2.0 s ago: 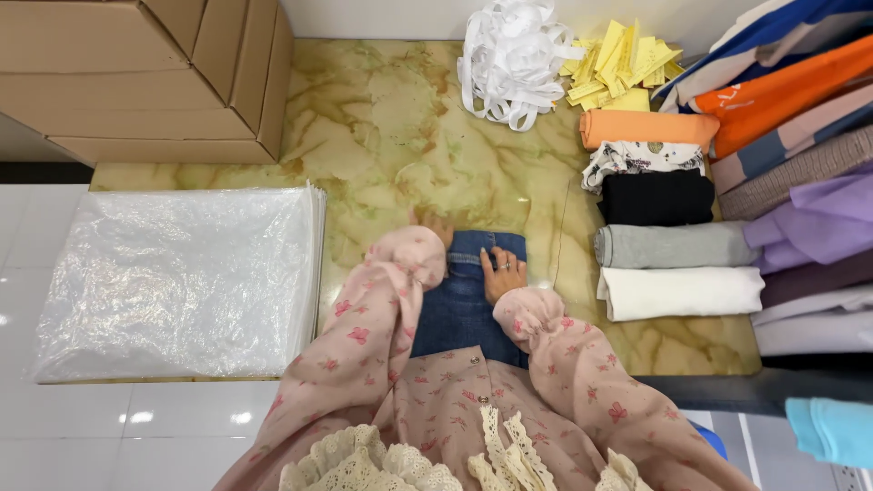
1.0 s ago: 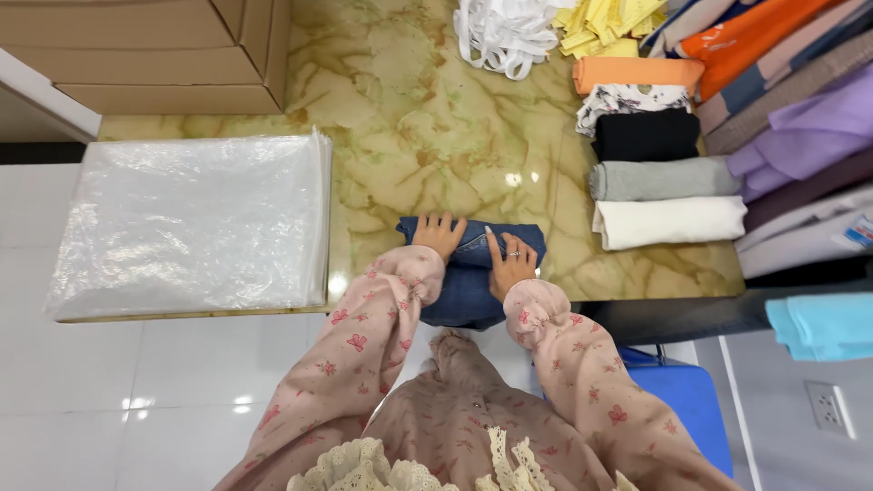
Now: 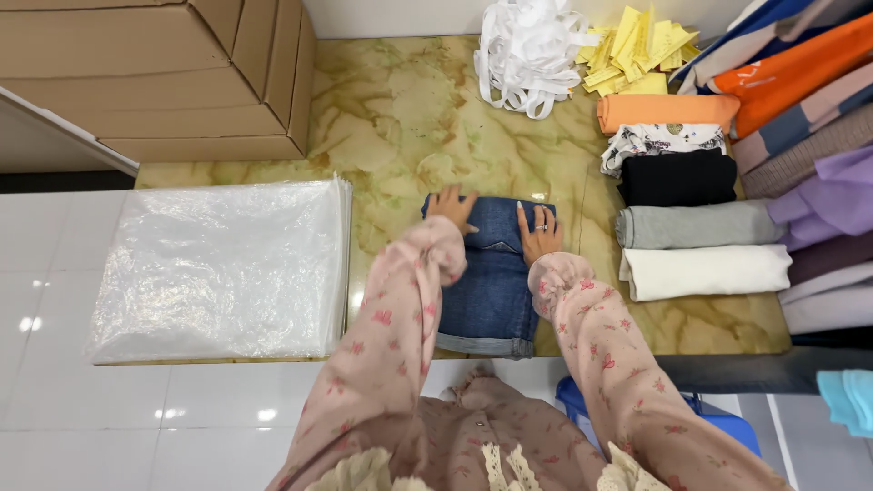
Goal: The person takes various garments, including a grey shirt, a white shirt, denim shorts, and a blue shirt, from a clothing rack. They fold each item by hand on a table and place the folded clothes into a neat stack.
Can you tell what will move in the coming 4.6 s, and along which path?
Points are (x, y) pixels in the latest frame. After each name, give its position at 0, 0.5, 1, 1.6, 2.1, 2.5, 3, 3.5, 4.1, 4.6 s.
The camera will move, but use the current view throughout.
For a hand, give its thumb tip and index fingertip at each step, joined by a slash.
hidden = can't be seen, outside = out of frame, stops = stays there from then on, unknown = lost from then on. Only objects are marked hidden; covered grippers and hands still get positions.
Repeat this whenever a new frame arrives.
blue denim shorts: (487, 273) (496, 273) (494, 272) (488, 271) (509, 280) (526, 266) (580, 199) (577, 154) (581, 139) (581, 139)
left hand: (477, 232)/(478, 192) (468, 215)/(466, 210) (471, 293)/(478, 281) (456, 248)/(405, 252) (466, 287)/(448, 261) (500, 256)/(452, 265) (587, 206)/(552, 194) (571, 160)/(552, 151) (533, 171)/(535, 164) (510, 218)/(521, 212)
right hand: (530, 228)/(518, 203) (519, 255)/(514, 199) (525, 278)/(520, 251) (512, 251)/(558, 243) (552, 285)/(591, 264) (561, 279)/(593, 276) (592, 238)/(611, 257) (590, 183)/(593, 209) (612, 200)/(608, 208) (693, 280)/(701, 275)

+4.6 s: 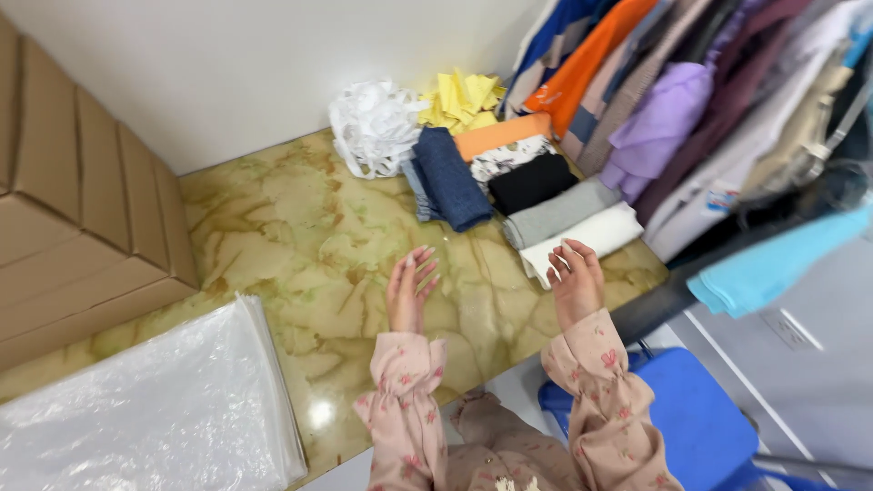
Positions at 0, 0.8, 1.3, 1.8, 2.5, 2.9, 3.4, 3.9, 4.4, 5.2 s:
light blue shirt: (771, 267) (771, 267) (771, 267) (771, 267) outside outside outside (821, 278) (805, 349) (572, 419)
left hand: (412, 259)/(420, 251) (599, 233)/(608, 233) (750, 229)/(757, 233) (843, 244)/(842, 236) (846, 270)/(856, 259) outside outside (841, 259)/(847, 256) (753, 238)/(785, 283) (597, 393)/(587, 392)
right hand: (564, 249)/(567, 243) (798, 311)/(813, 309) (857, 279)/(863, 265) outside outside outside (872, 306)/outside (821, 295)/(830, 289) (868, 324)/(837, 314) (622, 433)/(607, 381)

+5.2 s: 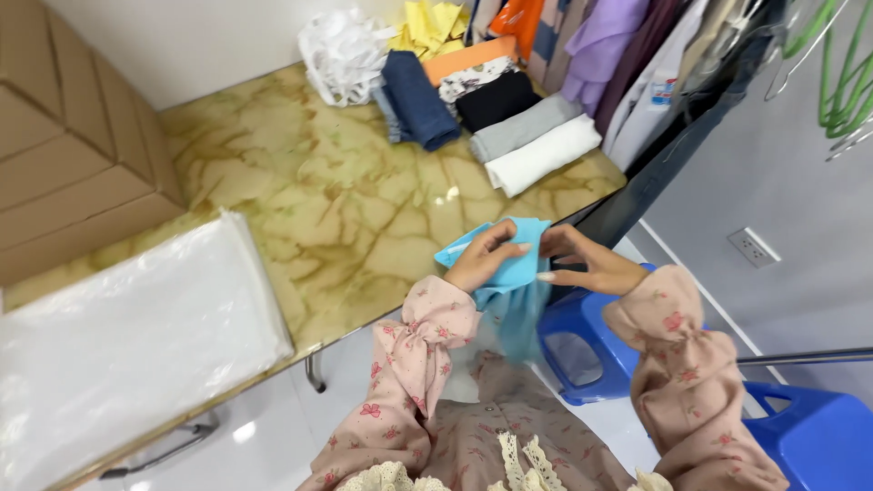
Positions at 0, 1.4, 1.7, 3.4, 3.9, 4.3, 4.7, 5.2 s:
light blue shirt: (507, 276) (442, 325) (445, 328) (435, 333) (415, 338) (421, 344) (436, 341) (410, 316)
left hand: (525, 246)/(516, 246) (389, 307)/(383, 289) (330, 307)/(333, 289) (350, 324)/(342, 329) (425, 303)/(431, 312) (415, 319)/(384, 291) (402, 313)/(375, 315) (395, 295)/(385, 280)
right hand: (546, 278)/(538, 242) (457, 268)/(445, 261) (521, 267)/(511, 257) (501, 253)/(504, 253) (410, 293)/(400, 287) (418, 310)/(399, 279) (449, 296)/(422, 260) (449, 258)/(434, 251)

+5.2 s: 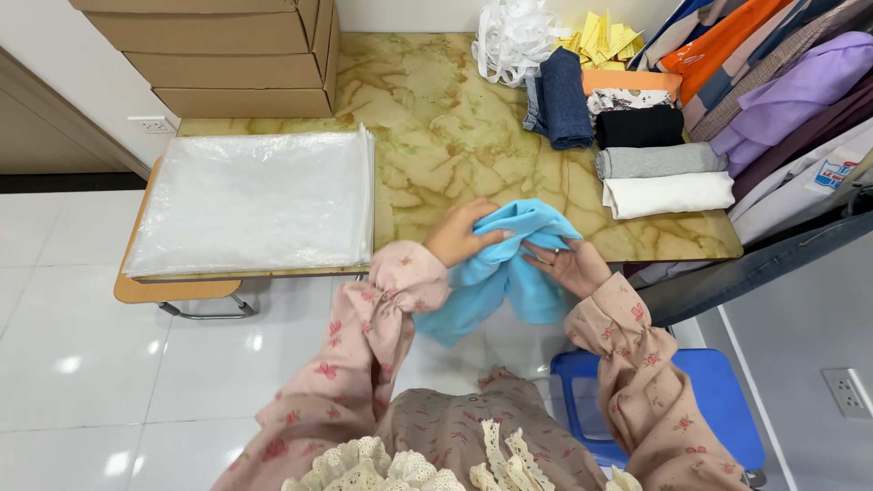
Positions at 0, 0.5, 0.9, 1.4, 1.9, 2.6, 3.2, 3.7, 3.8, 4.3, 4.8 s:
light blue shirt: (505, 263) (494, 252) (495, 258) (500, 243) (513, 226) (501, 209) (500, 207) (490, 207) (491, 211) (498, 210) (500, 217)
left hand: (505, 236)/(502, 221) (434, 222)/(488, 264) (499, 235)/(483, 210) (483, 230)/(480, 208) (491, 195)/(494, 186) (485, 148)/(470, 146) (469, 183)/(459, 168) (477, 190)/(460, 146) (469, 193)/(470, 142) (478, 173)/(475, 153) (472, 152)/(470, 157)
right hand: (554, 234)/(540, 224) (541, 233)/(536, 214) (564, 276)/(544, 250) (524, 228)/(533, 209) (555, 195)/(555, 186) (523, 157)/(541, 157) (514, 180)/(524, 136) (499, 170)/(488, 147) (497, 155)/(485, 143) (496, 193)/(483, 156) (507, 193)/(490, 154)

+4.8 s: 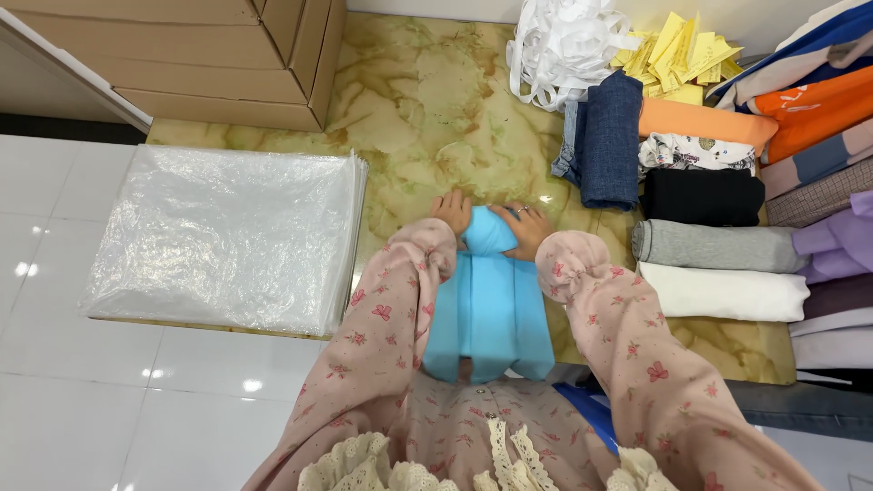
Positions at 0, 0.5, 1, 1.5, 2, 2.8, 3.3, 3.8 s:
light blue shirt: (488, 286) (481, 275) (477, 279) (473, 269) (466, 269) (500, 301) (658, 357) (712, 333)
left hand: (467, 205)/(465, 211) (459, 253)/(458, 212) (441, 248)/(460, 210) (428, 263)/(415, 233) (423, 239)/(414, 243) (466, 307)/(443, 257) (625, 366)/(593, 303) (683, 351)/(645, 302)
right hand: (503, 256)/(490, 207) (497, 227)/(486, 208) (497, 272)/(488, 251) (493, 265)/(482, 242) (476, 305)/(467, 281) (544, 295)/(570, 309) (718, 353)/(739, 374) (756, 342)/(777, 344)

